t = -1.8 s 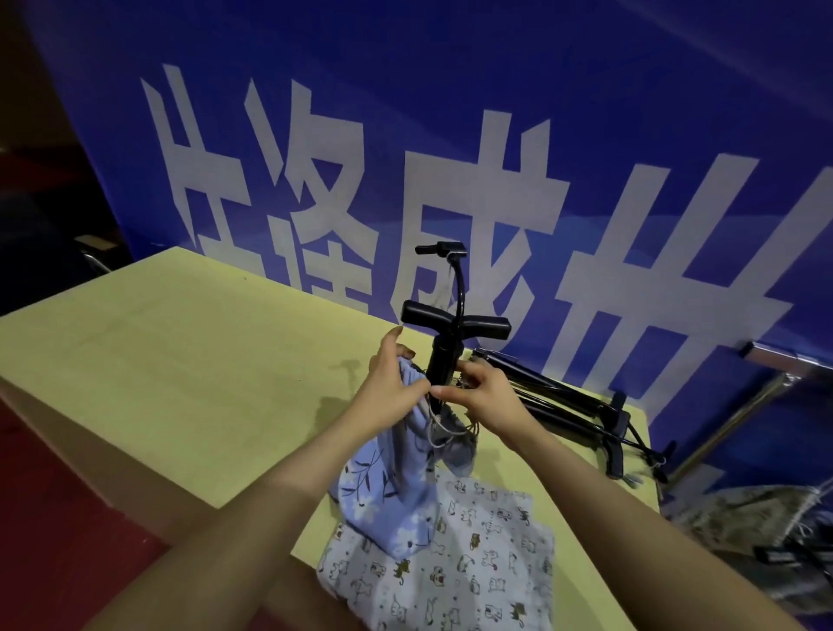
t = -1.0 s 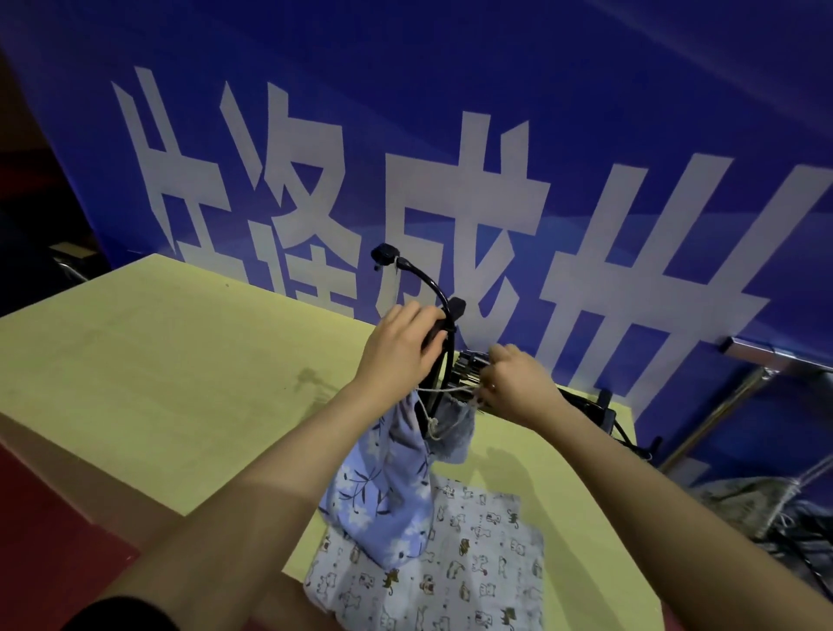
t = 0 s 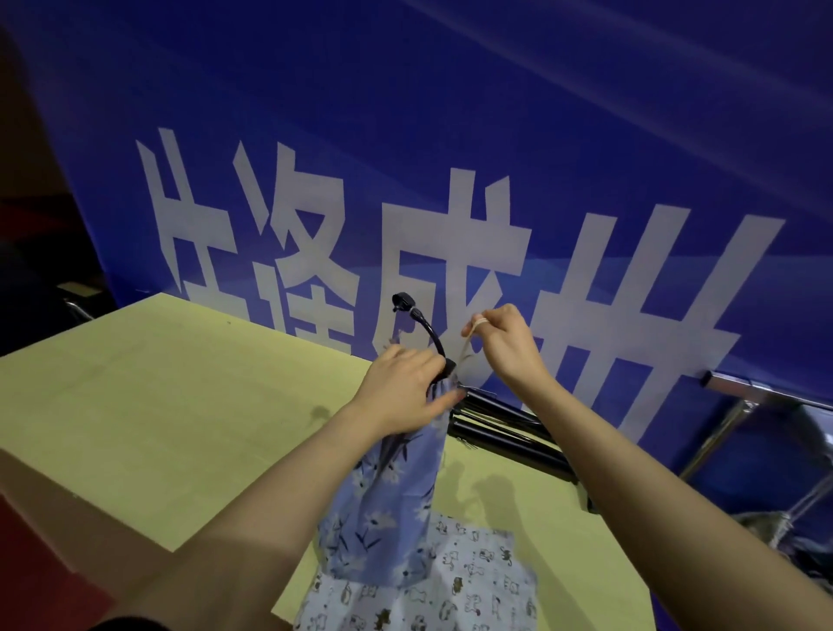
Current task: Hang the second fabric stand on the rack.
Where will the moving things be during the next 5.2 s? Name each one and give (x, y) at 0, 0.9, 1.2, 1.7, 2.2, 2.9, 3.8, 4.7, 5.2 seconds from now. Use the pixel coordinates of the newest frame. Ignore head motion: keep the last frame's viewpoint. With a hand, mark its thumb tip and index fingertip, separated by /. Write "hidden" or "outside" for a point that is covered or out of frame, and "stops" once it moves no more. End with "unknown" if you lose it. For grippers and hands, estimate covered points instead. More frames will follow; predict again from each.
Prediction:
black hand pump: (441, 370) (424, 368) (418, 362) (430, 343) (424, 355) (421, 363) (435, 355) (680, 419) (736, 540)
blue floral drawstring bag: (387, 497) (368, 504) (366, 493) (379, 464) (380, 470) (382, 477) (393, 466) outside outside
left hand: (459, 387)/(433, 376) (425, 393)/(412, 383) (420, 377)/(410, 370) (426, 359)/(417, 356) (415, 359)/(411, 355) (418, 360)/(411, 364) (402, 392)/(419, 366) (717, 447)/(662, 417) outside/(767, 482)
right hand: (480, 315)/(459, 334) (440, 381)/(440, 377) (451, 363)/(452, 373) (458, 375)/(468, 359) (458, 384)/(477, 375) (441, 413)/(442, 402) (475, 244)/(497, 289) (827, 254)/outside outside

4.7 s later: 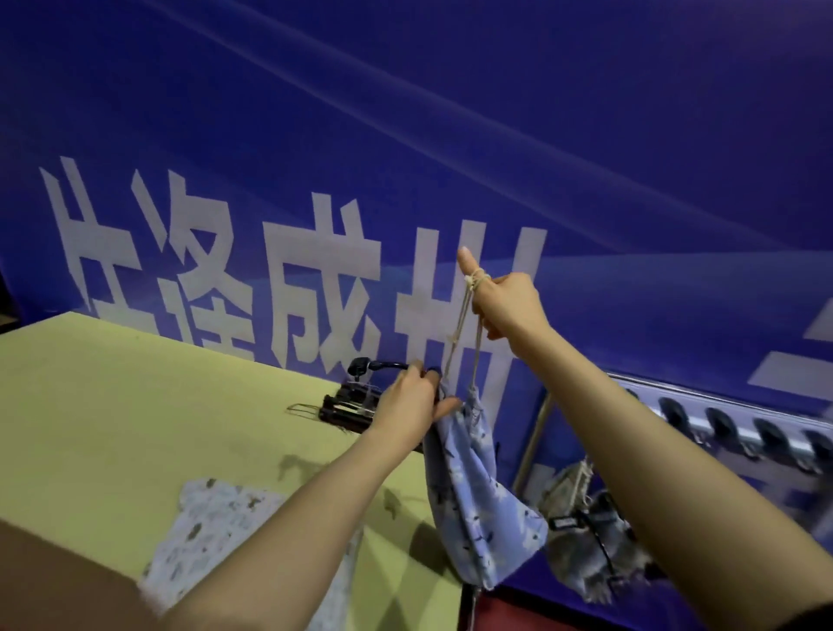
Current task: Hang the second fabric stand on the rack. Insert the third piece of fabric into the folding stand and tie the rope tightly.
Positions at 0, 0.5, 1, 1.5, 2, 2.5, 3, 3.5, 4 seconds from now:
black hand pump: (423, 373) (450, 455) (525, 510) (534, 512) (739, 622) outside (799, 547) (788, 534) (794, 547)
blue floral drawstring bag: (475, 494) (604, 564) (574, 513) (558, 514) (761, 621) outside (773, 561) (763, 556) (765, 569)
left hand: (457, 394)/(432, 379) (540, 448)/(498, 420) (555, 435)/(537, 449) (572, 454)/(539, 478) (741, 513)/(702, 527) (787, 514)/(795, 532) (754, 465)/(768, 481) (752, 476)/(753, 481) (751, 467)/(744, 459)
right hand: (461, 248)/(481, 304) (575, 363)/(553, 331) (590, 349)/(584, 328) (620, 357)/(617, 333) (743, 457)/(743, 441) outside/(827, 502) (789, 457)/(780, 459) (777, 467)/(774, 471) (773, 467)/(770, 469)

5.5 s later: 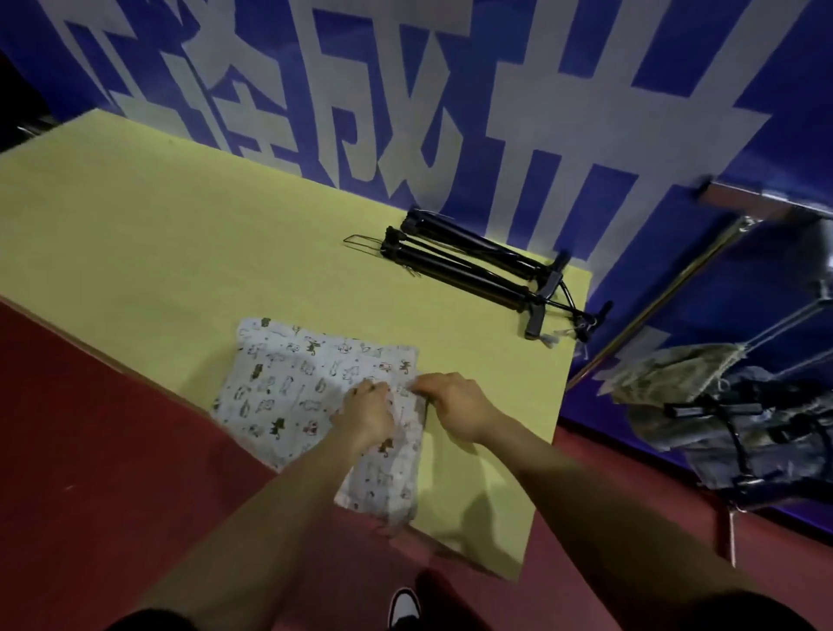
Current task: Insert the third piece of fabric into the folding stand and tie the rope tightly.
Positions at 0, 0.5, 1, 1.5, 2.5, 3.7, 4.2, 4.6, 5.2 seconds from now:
white animal-print drawstring bag: (316, 410) (342, 384) (348, 364) (349, 365) (366, 386) (351, 343) (350, 338) (350, 347) (373, 342)
left hand: (390, 411)/(385, 381) (419, 378)/(417, 351) (409, 333)/(397, 306) (392, 314)/(393, 281) (356, 242)/(364, 222) (343, 217)/(364, 178) (330, 201)/(355, 156) (328, 204)/(352, 160) (347, 222)/(368, 176)
right hand: (439, 396)/(409, 383) (439, 363)/(431, 364) (420, 310)/(423, 318) (431, 281)/(421, 280) (423, 278)/(422, 278) (367, 227)/(364, 216) (372, 211)/(367, 203) (355, 217)/(347, 216) (399, 219)/(392, 206)

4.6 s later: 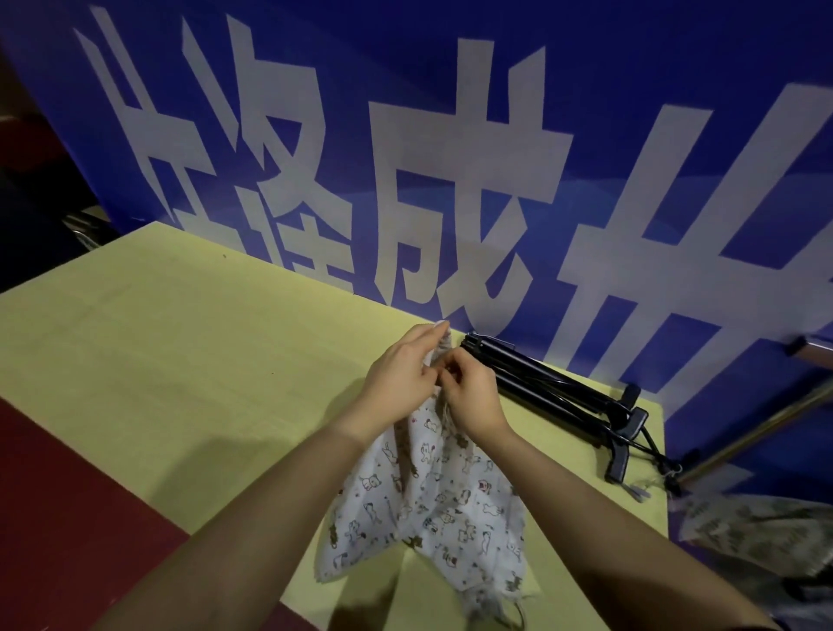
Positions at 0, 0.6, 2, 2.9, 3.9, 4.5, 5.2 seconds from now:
white animal-print drawstring bag: (397, 475) (417, 458) (418, 456) (408, 472) (396, 457) (415, 446) (394, 452)
black hand pump: (549, 405) (549, 405) (554, 356) (557, 387) (480, 240) (465, 291) (435, 331)
left hand: (422, 363)/(446, 317) (431, 371)/(451, 323) (448, 375)/(456, 323) (425, 380)/(444, 316) (449, 331)/(437, 310) (458, 339)/(445, 308) (449, 269)/(440, 212)
right hand: (443, 369)/(435, 369) (483, 368)/(474, 352) (539, 369)/(553, 352) (527, 380)/(510, 351) (452, 375)/(445, 351) (461, 300)/(470, 281) (431, 330)/(435, 314)

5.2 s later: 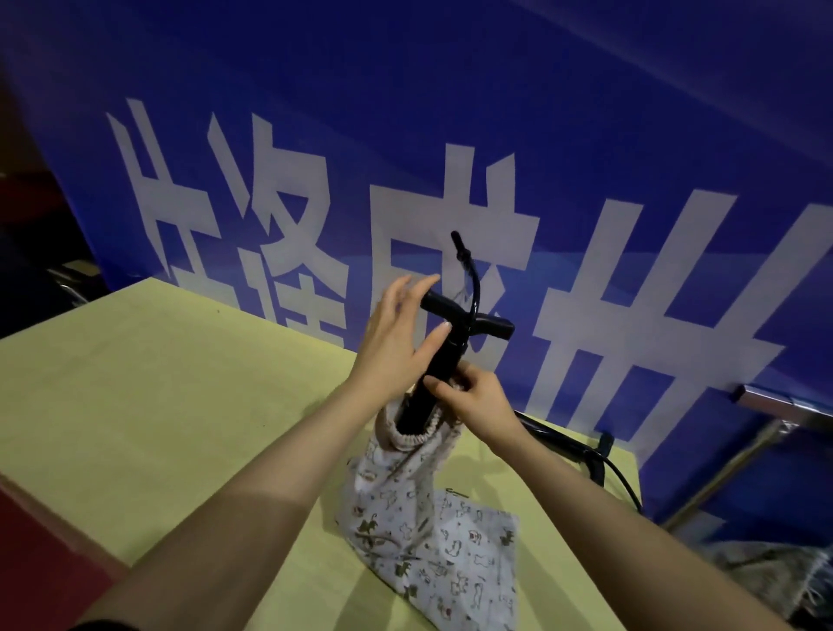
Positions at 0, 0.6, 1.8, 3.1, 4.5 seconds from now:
white animal-print drawstring bag: (394, 492) (410, 479) (472, 502) (742, 576) outside
black hand pump: (435, 375) (439, 362) (471, 361) (598, 398) outside
left hand: (445, 322)/(438, 276) (449, 311)/(449, 300) (461, 327)/(463, 319) (539, 373)/(527, 355) outside
right hand: (428, 376)/(430, 362) (460, 386)/(452, 373) (498, 277)/(494, 305) (661, 282)/(635, 242) outside

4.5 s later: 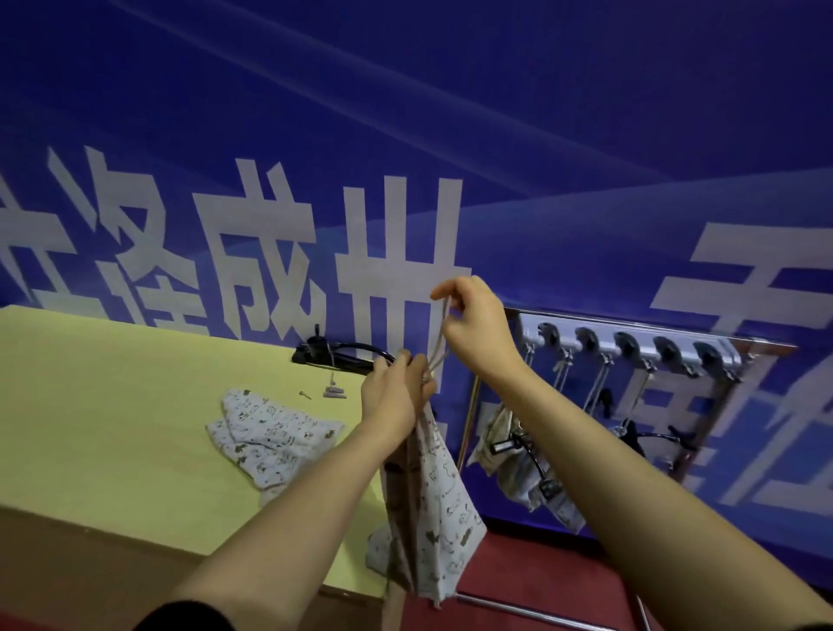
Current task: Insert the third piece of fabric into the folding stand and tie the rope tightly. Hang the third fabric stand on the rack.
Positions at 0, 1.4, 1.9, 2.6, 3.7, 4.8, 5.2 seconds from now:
white animal-print drawstring bag: (429, 507) (645, 493) (695, 474) (726, 410) (697, 423) hidden hidden
black hand pump: (388, 364) (520, 402) (655, 463) (739, 429) (685, 415) hidden hidden
left hand: (426, 372)/(419, 367) (570, 414)/(532, 401) (639, 397)/(638, 411) (687, 365)/(694, 377) (517, 374)/(519, 379) (324, 430)/(316, 431) (320, 428)/(312, 422)
right hand: (458, 317)/(436, 295) (597, 318)/(642, 343) (639, 378)/(675, 395) (704, 365)/(706, 372) (549, 371)/(550, 377) (352, 429)/(332, 419) (311, 411)/(319, 416)

